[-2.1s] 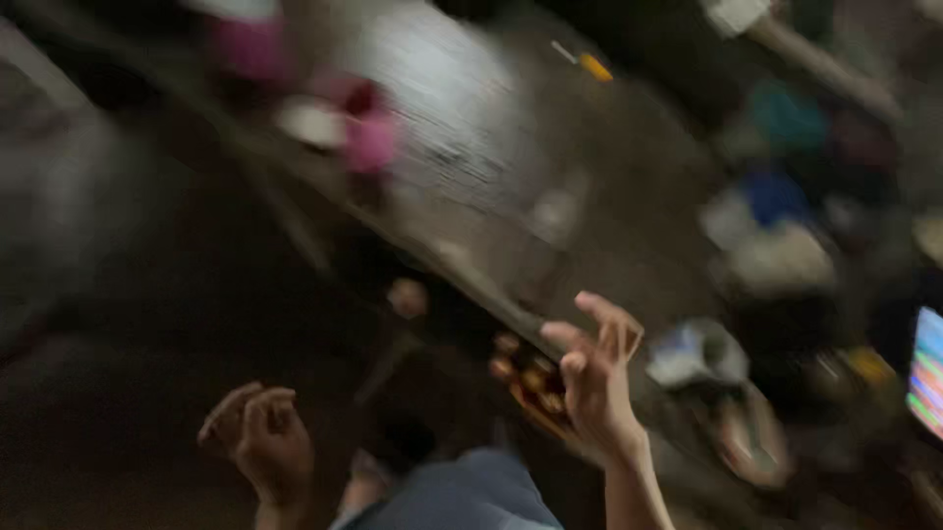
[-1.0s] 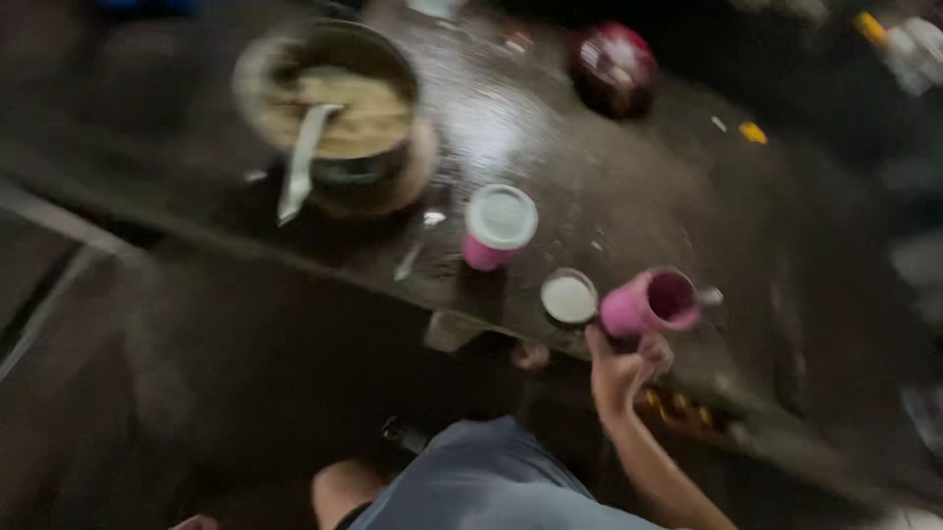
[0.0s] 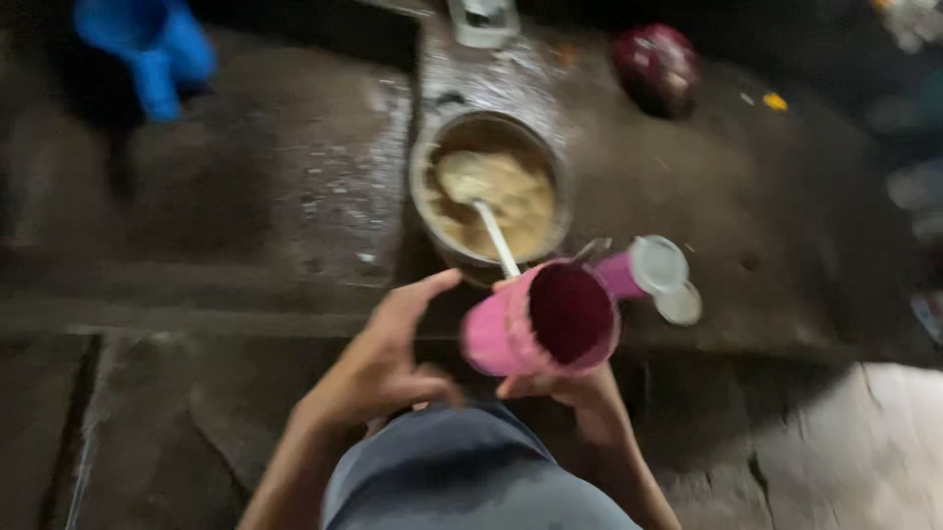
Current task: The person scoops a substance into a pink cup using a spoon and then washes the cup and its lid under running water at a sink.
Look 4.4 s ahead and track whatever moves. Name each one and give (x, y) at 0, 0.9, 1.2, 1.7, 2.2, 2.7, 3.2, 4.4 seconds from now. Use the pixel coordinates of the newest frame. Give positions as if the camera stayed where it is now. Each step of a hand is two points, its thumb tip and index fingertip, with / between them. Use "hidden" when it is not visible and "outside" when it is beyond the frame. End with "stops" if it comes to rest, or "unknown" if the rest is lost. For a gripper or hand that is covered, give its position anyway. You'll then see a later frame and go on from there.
pink plastic cup: (539, 321) outside outside outside outside outside outside outside
small metal spoon: (592, 252) (144, 226) (69, 174) (120, 171) (60, 146) (109, 158) (145, 170) (143, 159)
left hand: (456, 399)/(447, 277) (254, 268)/(182, 217) (163, 263)/(76, 185) (77, 221)/(3, 131) (94, 203)/(42, 126) (116, 218)/(74, 134) (137, 226)/(98, 149) (158, 218)/(122, 152)
right hand: (504, 374)/(533, 274) (204, 239)/(173, 223) (147, 164)/(152, 165) (202, 224)/(178, 192) (147, 215)/(120, 186) (179, 214)/(167, 195) (216, 225)/(200, 198) (204, 220)/(198, 190)

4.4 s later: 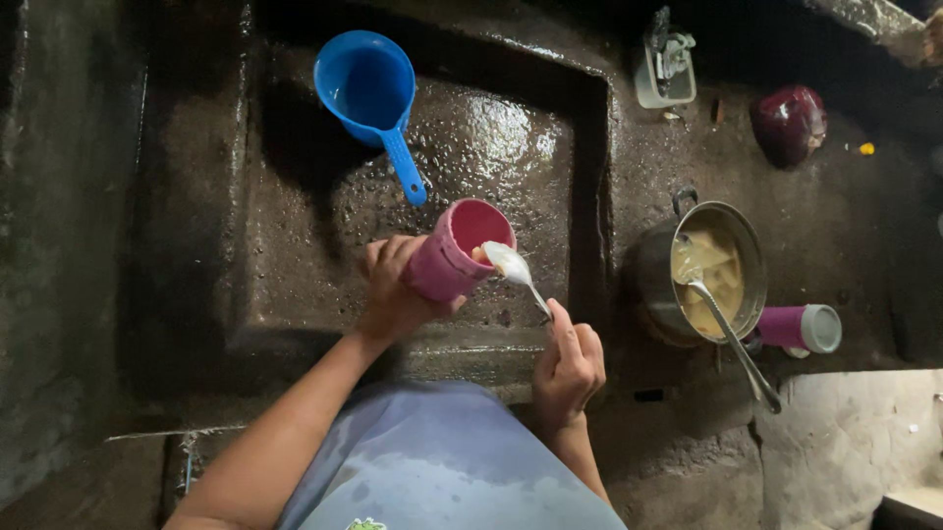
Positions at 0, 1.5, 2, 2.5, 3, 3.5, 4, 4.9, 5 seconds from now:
pink plastic cup: (460, 250) (511, 259) (512, 264) (491, 277) (491, 277) (491, 277) (491, 277) (454, 254) (406, 226)
white round cup lid: (796, 350) (796, 350) (796, 350) (791, 352) (787, 353) (680, 434) (517, 270) (449, 185) (374, 117)
small metal spoon: (526, 281) (558, 282) (545, 320) (543, 293) stops
left hand: (460, 298)/(436, 240) (479, 311)/(456, 247) (458, 298)/(455, 232) (408, 269)/(405, 222) (399, 308)/(362, 272) (406, 297)/(384, 256) (363, 291)/(346, 252) outside outside
right hand: (556, 327)/(555, 302) (580, 330)/(566, 321) (566, 346)/(562, 338) (752, 373)/(782, 368) (763, 325)/(788, 327) (664, 422)/(657, 382) (499, 287)/(529, 287) (448, 262)/(481, 222) (399, 253)/(418, 198)

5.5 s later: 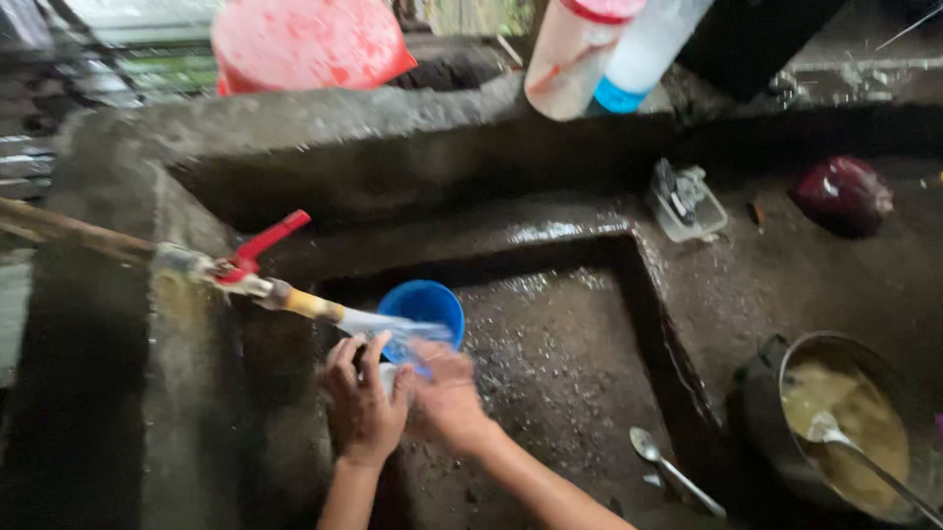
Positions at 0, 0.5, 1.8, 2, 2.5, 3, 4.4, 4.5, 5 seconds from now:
pink plastic cup: (484, 431) (436, 378) (463, 328) (467, 330) (476, 336) hidden (440, 353) (440, 365) (409, 366)
white round cup lid: (386, 380) (452, 350) (494, 291) (459, 292) hidden hidden (440, 295) (429, 303) (398, 313)
blue plastic water dipper: (421, 321) (504, 334) (584, 329) stops
blue-green dish scrubbing cloth: (685, 193) (685, 193) (466, 333) (449, 351) (468, 318) (474, 314) (451, 317) (446, 318) (420, 300)
left hand: (408, 362)/(384, 329) (441, 383)/(413, 327) (438, 321)/(436, 317) (428, 330)/(428, 331) (422, 321)/(418, 320) (424, 333)/(417, 336) (439, 335)/(399, 327) (419, 344)/(392, 333) (395, 346)/(363, 332)
right hand: (411, 408)/(406, 370) (525, 374)/(533, 366) (454, 349)/(457, 324) (449, 325)/(441, 313) (442, 325)/(427, 309) (442, 342)/(427, 325) (457, 320)/(453, 316) (448, 330)/(445, 319) (421, 340)/(413, 321)

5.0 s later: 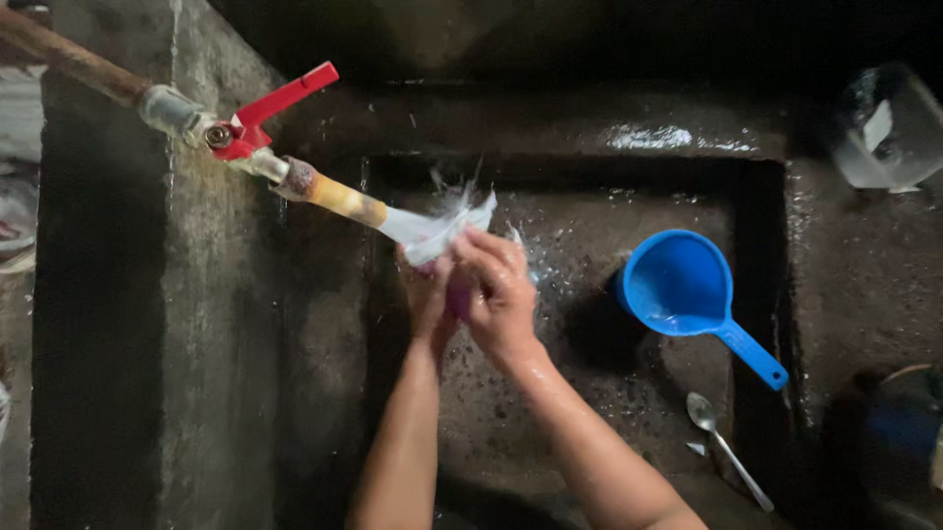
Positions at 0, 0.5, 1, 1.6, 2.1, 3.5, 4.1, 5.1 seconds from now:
pink plastic cup: (457, 284) (463, 292) (465, 291) (458, 290) (453, 289) (464, 284) (447, 263) (456, 236)
white round cup lid: (438, 238) (434, 244) (443, 238) (435, 232) (439, 226) (447, 223) (409, 219) (421, 192)
blue-green dish scrubbing cloth: (477, 218) (471, 231) (476, 229) (482, 227) (494, 219) (469, 260) (495, 273) (487, 259)
left hand: (446, 257)/(416, 231) (446, 253)/(417, 231) (438, 262)/(434, 223) (453, 256)/(436, 235) (458, 242)/(410, 212) (449, 245)/(431, 209) (426, 233)/(370, 213) (446, 198)/(397, 198)
right hand: (472, 263)/(466, 240) (479, 243)/(475, 230) (494, 236)/(481, 233) (485, 251)/(479, 238) (474, 245)/(475, 239) (489, 219)/(471, 222) (499, 279)/(496, 255) (456, 294)/(495, 219)

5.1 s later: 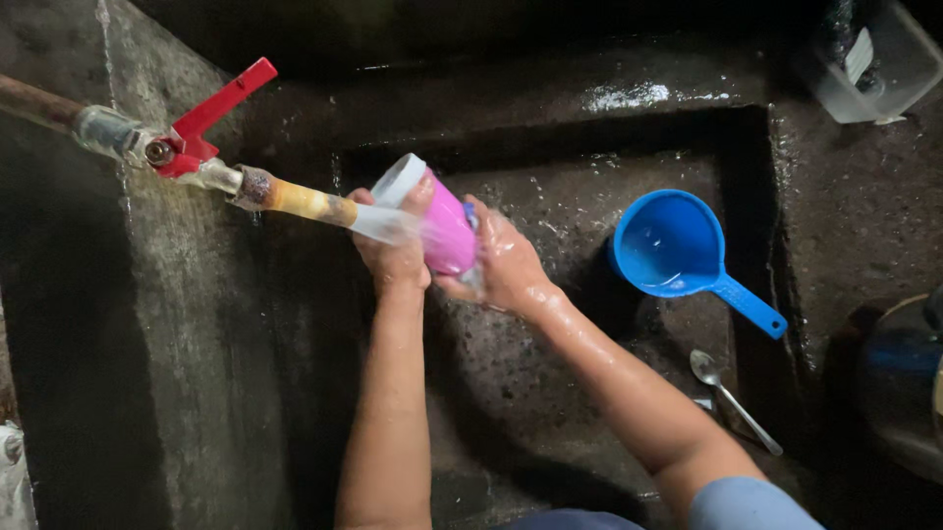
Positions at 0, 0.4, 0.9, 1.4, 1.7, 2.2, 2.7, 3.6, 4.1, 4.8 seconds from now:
pink plastic cup: (436, 224) (442, 214) (458, 264) (439, 270) (440, 271) (444, 258) (442, 245) (459, 262) (453, 295) (457, 278)
white round cup lid: (395, 183) (383, 176) (423, 207) (404, 221) (410, 210) (414, 201) (410, 190) (434, 211) (412, 243) (428, 239)
blue-green dish scrubbing cloth: (470, 243) (503, 272) (446, 212) (442, 203) (459, 190) (444, 178) (457, 185) (486, 190) (409, 234) (348, 139)
left hand: (420, 186)/(372, 191) (394, 195)/(389, 198) (426, 226)/(423, 203) (391, 249)/(407, 207) (418, 230)/(390, 199) (427, 233)/(411, 201) (408, 208)/(400, 197) (471, 254)/(430, 205) (452, 257)/(407, 221) (486, 251)/(427, 213)
right hand: (443, 282)/(473, 201) (492, 267)/(491, 261) (444, 177)/(452, 150) (446, 174)/(425, 202) (426, 193)/(429, 207) (463, 167)/(430, 200) (452, 186)/(447, 207) (486, 215)/(478, 197) (428, 265)/(415, 247) (336, 148)/(316, 62)

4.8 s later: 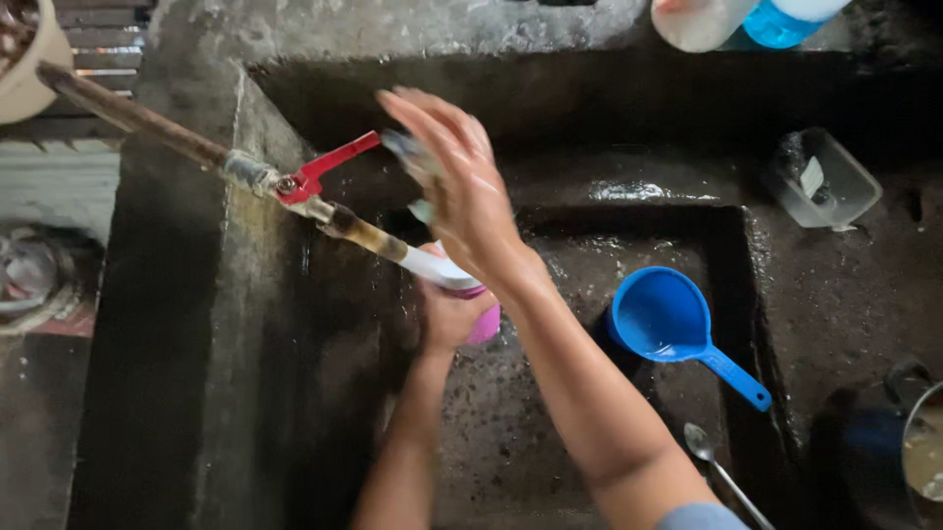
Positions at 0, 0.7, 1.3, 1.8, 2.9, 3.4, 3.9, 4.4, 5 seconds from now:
pink plastic cup: (471, 309) (489, 406) hidden hidden hidden hidden hidden hidden hidden
white round cup lid: (451, 271) (490, 384) (488, 447) (505, 460) (505, 460) hidden hidden hidden hidden
red faucet lever: (334, 158) (334, 158) (334, 158) (389, 264) (368, 156) (315, 262) stops
blue-green dish scrubbing cloth: (414, 169) (526, 274) (800, 169) (822, 199) (526, 396) (476, 327) (486, 374) (497, 411) (447, 423)
white soap bar: hidden hidden hidden (867, 195) hidden hidden hidden (528, 391) hidden
left hand: (499, 287)/(451, 250) (516, 407)/(469, 383) (520, 486)/(481, 436) (414, 309)/(393, 288) (408, 135)/(396, 99) (498, 329)/(518, 326) (480, 362)/(494, 340) (484, 384)/(485, 361) (450, 390)/(456, 376)
right hand: (405, 174)/(402, 112) (543, 216)/(530, 200) (796, 167)/(874, 176) (844, 180)/(920, 171) (520, 340)/(524, 356) (489, 329)/(504, 305) (490, 356)/(500, 328) (531, 365)/(512, 353) (465, 439)/(456, 440)

